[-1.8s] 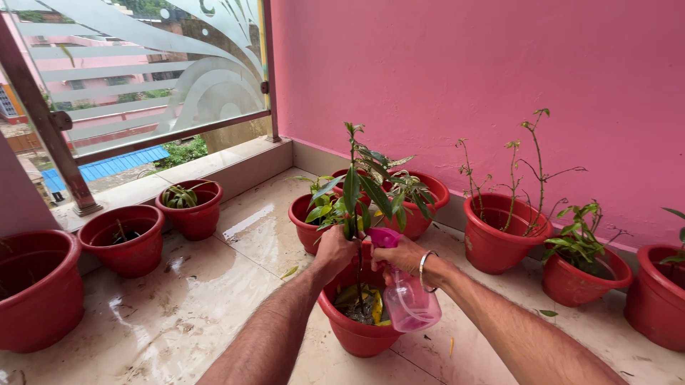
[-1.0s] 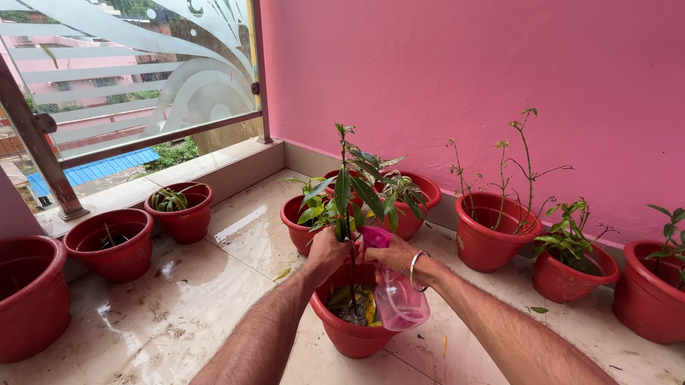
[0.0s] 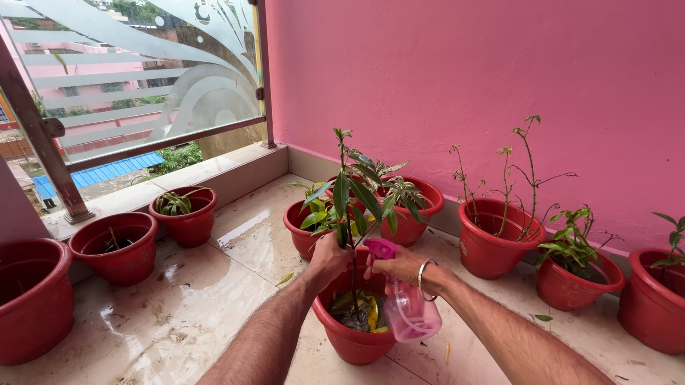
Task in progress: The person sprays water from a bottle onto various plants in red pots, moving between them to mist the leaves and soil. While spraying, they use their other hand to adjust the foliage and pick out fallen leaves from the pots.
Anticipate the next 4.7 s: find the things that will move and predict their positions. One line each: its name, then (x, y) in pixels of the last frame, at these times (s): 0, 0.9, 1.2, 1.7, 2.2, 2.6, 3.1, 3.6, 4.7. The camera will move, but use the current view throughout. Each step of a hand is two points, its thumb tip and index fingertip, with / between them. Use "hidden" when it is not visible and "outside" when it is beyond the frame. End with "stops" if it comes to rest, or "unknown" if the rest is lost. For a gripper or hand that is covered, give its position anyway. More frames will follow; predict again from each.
left hand: (352, 249)/(348, 246) (364, 261)/(354, 240) (357, 246)/(353, 238) (353, 227)/(345, 211) (350, 224)/(337, 215) (350, 218)/(335, 202) (353, 217)/(338, 203) (354, 222)/(341, 202) (358, 226)/(347, 206)
right hand: (370, 268)/(369, 264) (372, 264)/(371, 261) (372, 263)/(371, 261) (376, 248)/(372, 245) (374, 243)/(369, 242) (374, 242)/(373, 240) (373, 243)/(369, 235) (374, 244)/(371, 241) (373, 243)/(371, 241)

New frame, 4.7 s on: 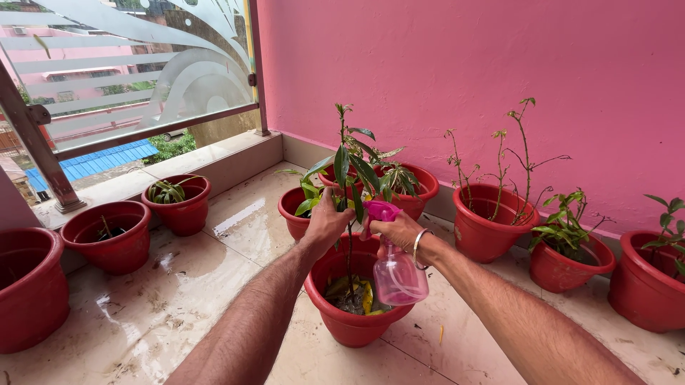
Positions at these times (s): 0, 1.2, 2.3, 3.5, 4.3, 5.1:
left hand: (353, 212)/(341, 192) (353, 212)/(334, 192) (357, 227)/(338, 202) (337, 150)/(319, 137) (333, 131)/(332, 122) (341, 138)/(331, 104)
right hand: (368, 228)/(365, 226) (368, 228)/(363, 223) (380, 222)/(377, 219) (368, 180)/(361, 178) (358, 143)/(353, 140) (362, 129)/(358, 122)

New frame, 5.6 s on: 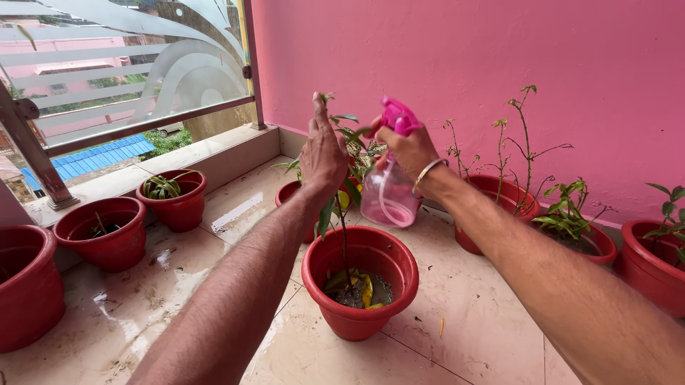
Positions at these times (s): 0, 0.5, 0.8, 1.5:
left hand: (337, 136)/(309, 95) (330, 170)/(336, 166) (344, 188)/(341, 168) (340, 207)/(362, 167)
right hand: (377, 133)/(373, 125) (374, 157)/(371, 154) (370, 174)/(368, 174) (380, 198)/(375, 194)

